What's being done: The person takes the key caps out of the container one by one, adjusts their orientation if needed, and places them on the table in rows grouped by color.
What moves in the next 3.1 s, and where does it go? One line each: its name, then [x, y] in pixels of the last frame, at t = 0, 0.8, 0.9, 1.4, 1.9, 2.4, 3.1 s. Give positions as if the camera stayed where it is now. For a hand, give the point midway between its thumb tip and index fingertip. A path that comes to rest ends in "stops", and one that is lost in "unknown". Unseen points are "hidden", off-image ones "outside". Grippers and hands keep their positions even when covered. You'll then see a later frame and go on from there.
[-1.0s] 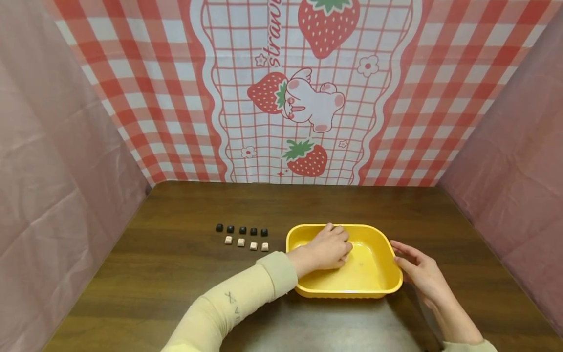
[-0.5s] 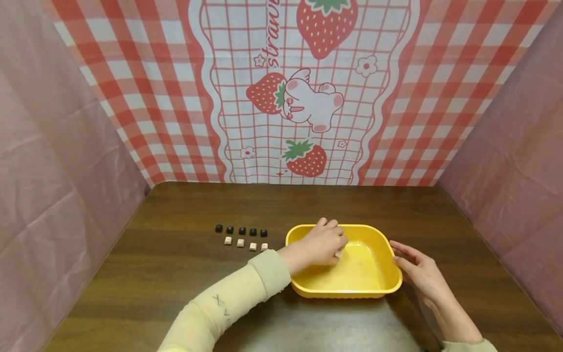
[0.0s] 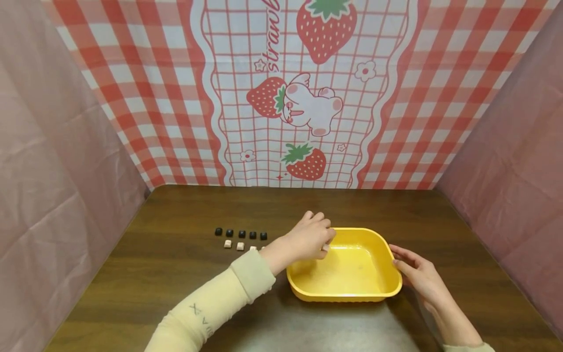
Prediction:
cream key cap: [325, 247] [291, 231] [284, 229] [252, 226] [224, 234] [216, 240] [216, 243]
left hand: [330, 246] [295, 231] [288, 229] [257, 227] [230, 236] [222, 242] [223, 243]

